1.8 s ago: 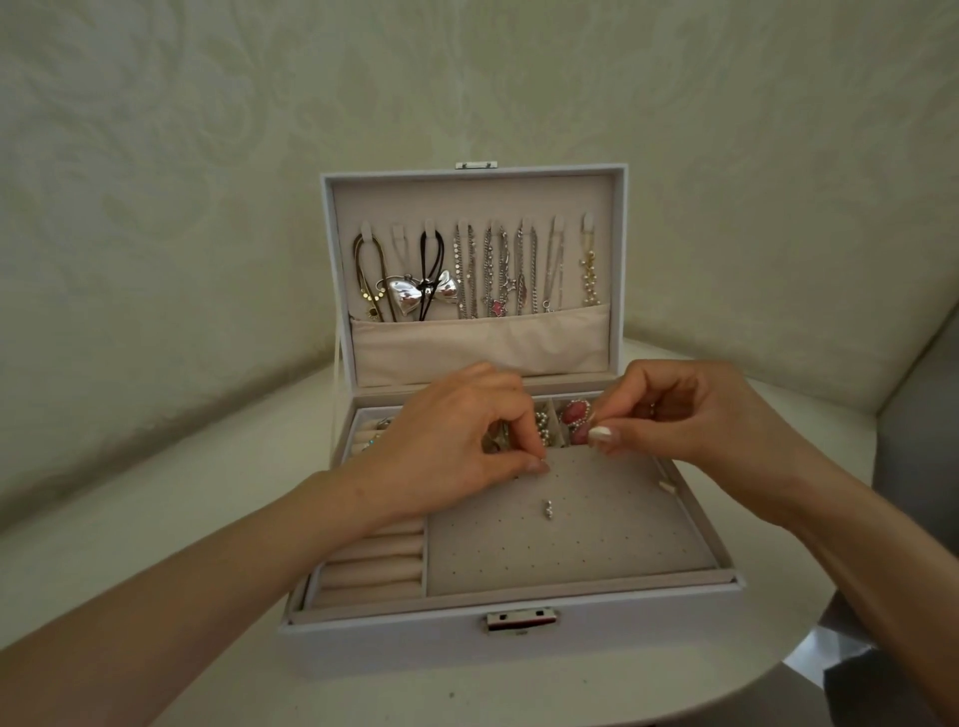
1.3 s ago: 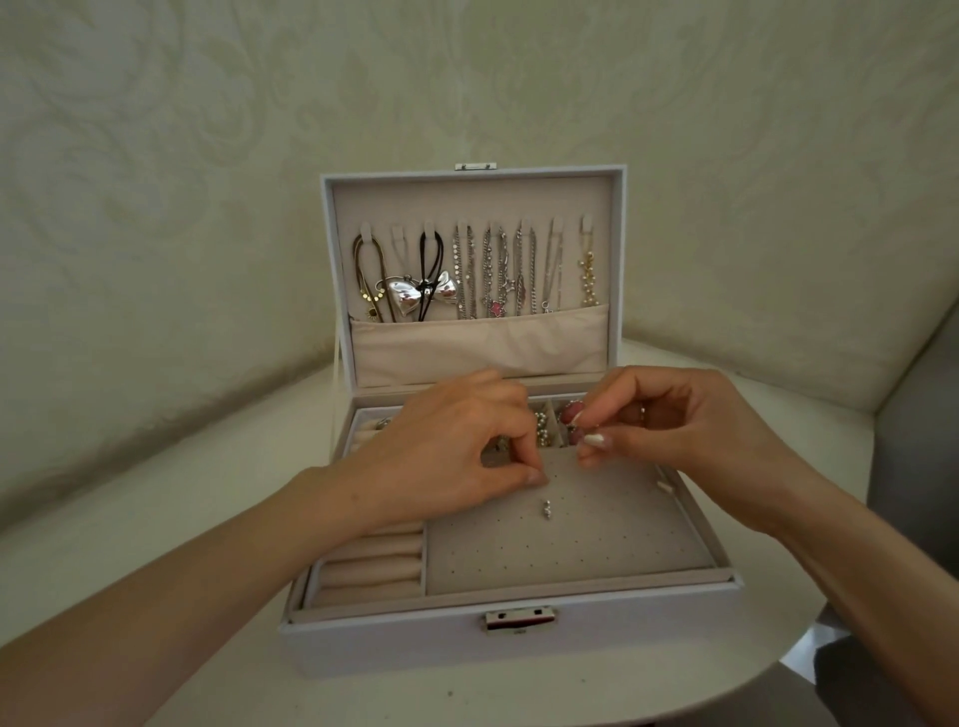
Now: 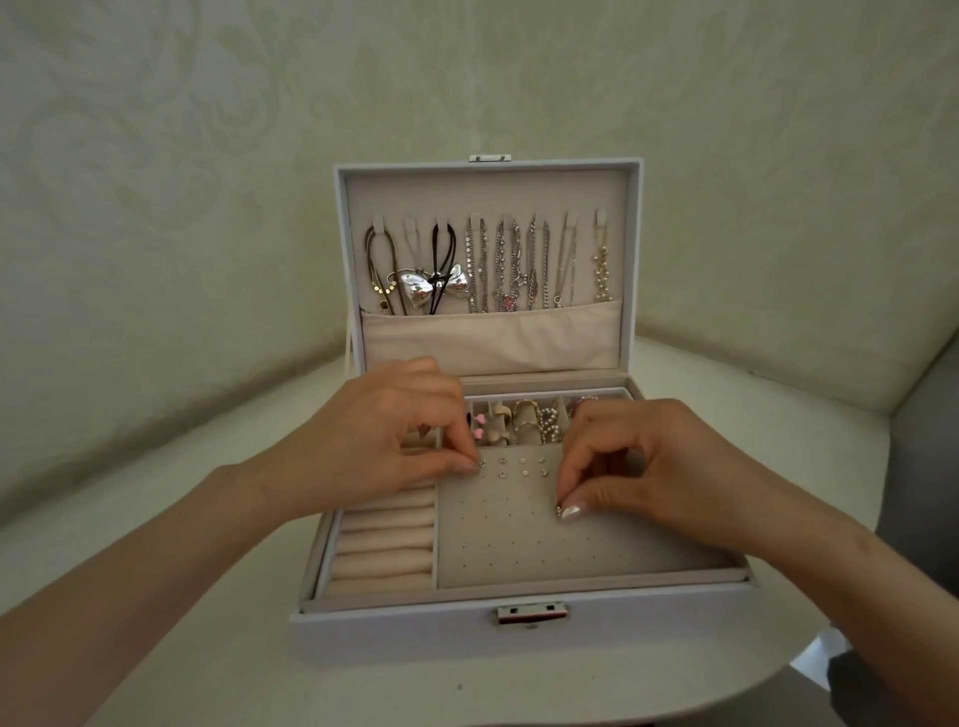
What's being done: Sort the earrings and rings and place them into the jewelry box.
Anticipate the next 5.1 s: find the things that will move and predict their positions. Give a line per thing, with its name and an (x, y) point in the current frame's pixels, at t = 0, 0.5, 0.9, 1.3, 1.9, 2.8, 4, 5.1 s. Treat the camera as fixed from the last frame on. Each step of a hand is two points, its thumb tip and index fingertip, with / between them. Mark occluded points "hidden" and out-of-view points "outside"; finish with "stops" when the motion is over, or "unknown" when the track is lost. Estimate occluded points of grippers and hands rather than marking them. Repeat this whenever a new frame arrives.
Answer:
small silver stud earring: (557, 510) (557, 510) (557, 510) (557, 510) (557, 510) (573, 471) (586, 487) (586, 487)
small crystal stud earring: hidden hidden hidden hidden (524, 438) (502, 436) (492, 464) (487, 473)
left hand: (488, 462)/(476, 463) (476, 461)/(465, 463) (479, 468)/(466, 470) (447, 435)/(470, 421) (532, 443)/(523, 429) (518, 443)/(515, 420) (502, 466)/(492, 464) (485, 468)/(491, 470)
right hand: (553, 519)/(558, 505) (574, 488)/(576, 475) (577, 497)/(569, 479) (583, 468)/(567, 453) (526, 453)/(545, 404) (568, 484)/(574, 474) (580, 450)/(572, 426) (560, 457)/(555, 447)

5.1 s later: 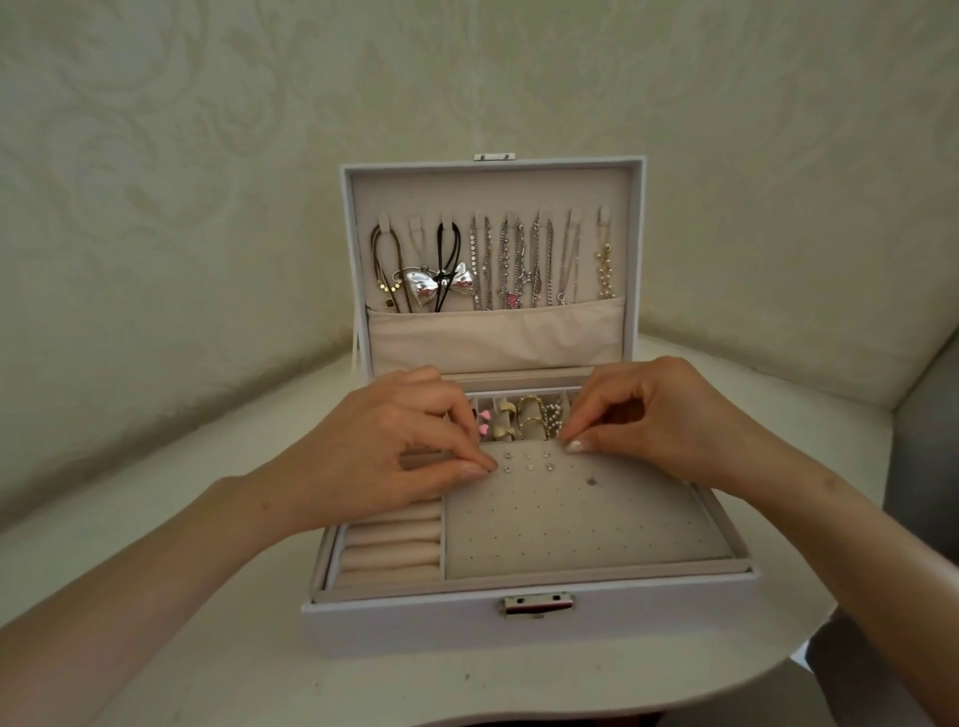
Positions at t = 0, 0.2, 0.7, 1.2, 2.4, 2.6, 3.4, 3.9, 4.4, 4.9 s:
small silver stud earring: (590, 481) (590, 481) (590, 481) (590, 481) (590, 481) (590, 481) (590, 481) (590, 481) (590, 481) (607, 423)
left hand: (491, 462)/(496, 465) (490, 466)/(496, 470) (483, 494)/(464, 457) (486, 486)/(478, 464) (432, 418)/(427, 411) (427, 416)/(429, 410) (435, 411)/(429, 409) (438, 400)/(436, 403) (575, 436)/(571, 432) (576, 446)/(576, 442)
right hand: (564, 452)/(560, 442) (566, 449)/(560, 441) (562, 456)/(544, 425) (564, 454)/(543, 418) (462, 471)/(452, 459) (459, 468)/(451, 458) (457, 469)/(451, 457) (495, 468)/(455, 442) (597, 502)/(586, 470) (615, 427)/(620, 425)

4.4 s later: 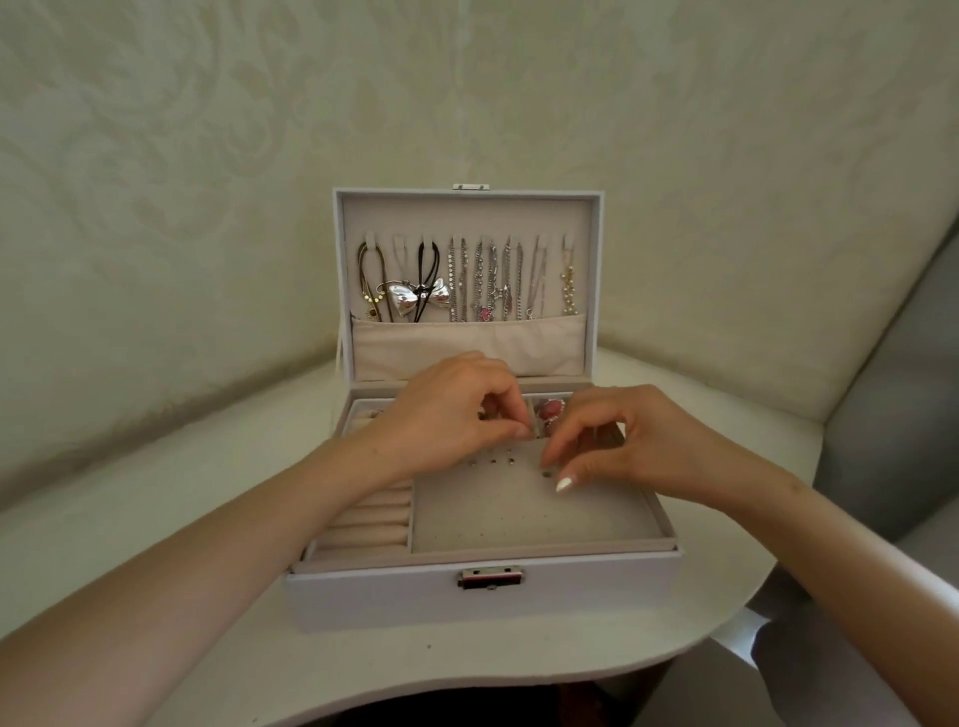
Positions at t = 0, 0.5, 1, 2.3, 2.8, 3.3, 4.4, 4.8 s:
small silver stud earring: (545, 474) (562, 422) (559, 436) (527, 452) (533, 430) (542, 435) (524, 427) (524, 427)
left hand: (535, 435)/(531, 430) (537, 445)/(536, 440) (534, 441)/(533, 437) (501, 407)/(520, 398) (504, 411)/(522, 402) (489, 426)/(519, 429) (439, 460)/(443, 444) (454, 461)/(449, 450)
right hand: (549, 491)/(541, 463) (568, 426)/(573, 425) (564, 438)/(557, 426) (525, 460)/(524, 449) (545, 433)/(534, 424) (538, 445)/(530, 410) (528, 432)/(519, 419) (527, 433)/(521, 421)

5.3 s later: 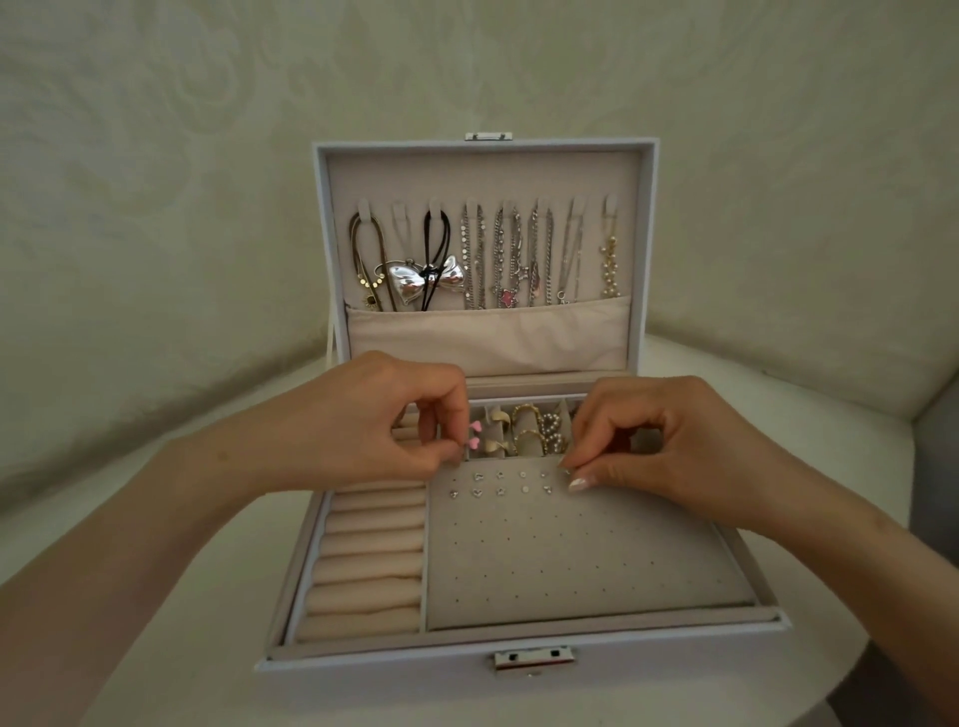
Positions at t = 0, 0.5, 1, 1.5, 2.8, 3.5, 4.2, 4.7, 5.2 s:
left hand: (463, 452)/(471, 447) (475, 435)/(476, 431) (484, 437)/(475, 419) (491, 433)/(489, 427) (581, 464)/(574, 455) (572, 465)/(572, 467) (394, 385)/(432, 377) (402, 386)/(434, 381) (360, 349)/(369, 301)
right hand: (568, 489)/(568, 476) (560, 493)/(564, 482) (566, 472)/(561, 462) (569, 465)/(558, 469) (624, 446)/(629, 445) (608, 450)/(609, 446) (455, 454)/(447, 454) (455, 460)/(448, 459) (525, 389)/(486, 360)

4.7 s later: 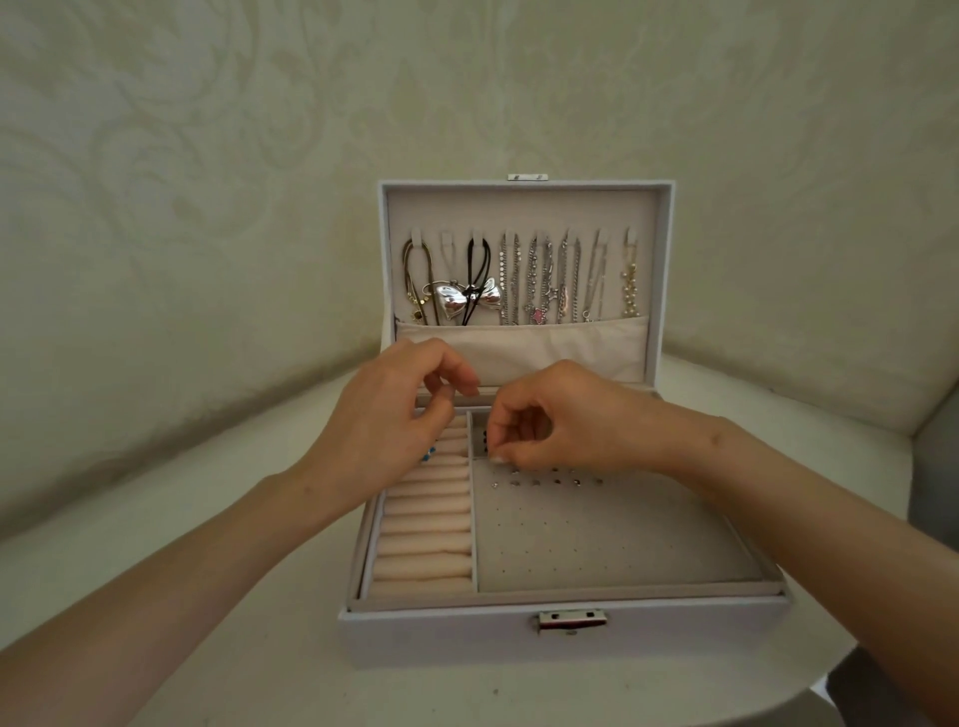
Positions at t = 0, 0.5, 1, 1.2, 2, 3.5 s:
white jewelry box: (545, 439) (545, 439) (543, 432) (552, 440) (566, 535) (499, 328)
left hand: (449, 390)/(477, 386) (416, 357)/(424, 316) (352, 246)/(401, 293) (314, 273)/(423, 296) (371, 479)/(385, 411) (480, 323)/(417, 326)
right hand: (494, 457)/(487, 455) (558, 395)/(525, 368) (715, 243)/(644, 301) (783, 271)/(666, 313) (746, 473)/(701, 427) (548, 304)/(558, 312)

